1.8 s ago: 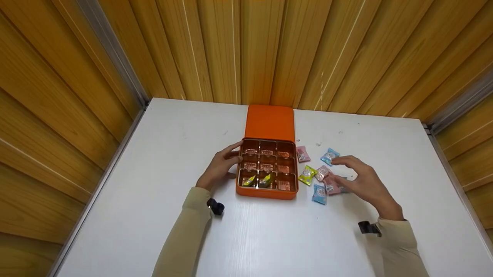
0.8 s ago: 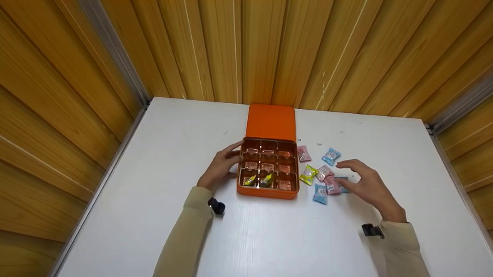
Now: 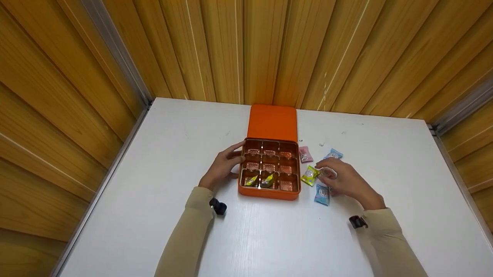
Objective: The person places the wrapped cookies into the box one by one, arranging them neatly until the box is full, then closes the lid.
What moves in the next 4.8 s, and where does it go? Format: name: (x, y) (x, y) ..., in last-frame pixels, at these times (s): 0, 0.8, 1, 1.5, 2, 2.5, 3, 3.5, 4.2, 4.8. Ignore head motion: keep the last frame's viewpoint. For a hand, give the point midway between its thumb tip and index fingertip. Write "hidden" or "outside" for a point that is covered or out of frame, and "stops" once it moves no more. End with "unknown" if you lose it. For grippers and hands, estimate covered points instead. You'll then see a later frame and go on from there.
yellow wrapped cookie: (310, 175) (309, 178) (307, 178) (307, 172) (310, 164) (311, 163) (310, 165) (303, 168) (294, 177) (292, 181)
right hand: (322, 176) (312, 179) (311, 180) (310, 176) (313, 169) (316, 167) (313, 170) (308, 173) (300, 181) (295, 187)

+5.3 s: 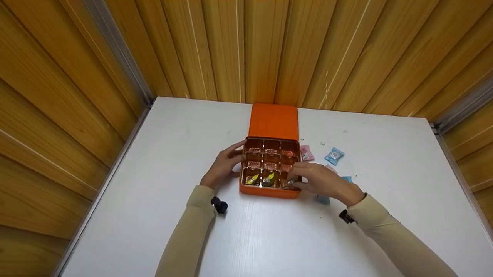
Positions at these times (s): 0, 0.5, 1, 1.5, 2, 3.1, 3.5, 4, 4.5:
right hand: (295, 188) (295, 187) (295, 186) (295, 186) (295, 186) (306, 173) (314, 163) (314, 157) (311, 153)

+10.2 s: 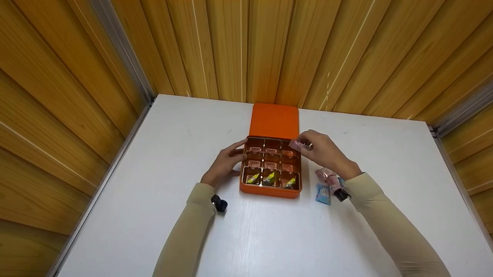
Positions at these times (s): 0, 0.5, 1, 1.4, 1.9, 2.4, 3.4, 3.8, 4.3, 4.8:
pink wrapped cookie: hidden (287, 148) (277, 152) (271, 154) (264, 155) (259, 156) (254, 159) stops

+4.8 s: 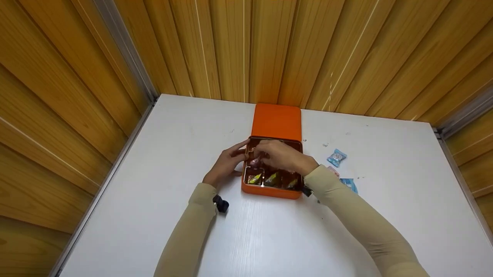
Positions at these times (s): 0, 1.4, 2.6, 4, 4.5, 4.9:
right hand: (261, 162) (276, 156) (307, 158) (330, 168) (331, 173) (331, 173)

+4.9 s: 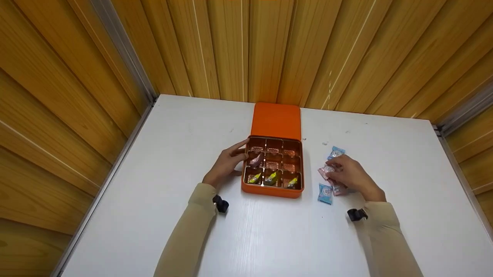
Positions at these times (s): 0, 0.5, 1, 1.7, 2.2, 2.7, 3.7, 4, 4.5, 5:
pink wrapped cookie: (326, 172) (327, 171) (328, 168) (328, 166) (330, 164) (329, 164) (327, 160) (325, 158) (321, 155) (314, 153)
right hand: (331, 172) (333, 173) (333, 170) (334, 168) (335, 167) (334, 167) (332, 162) (330, 161) (325, 158) (318, 155)

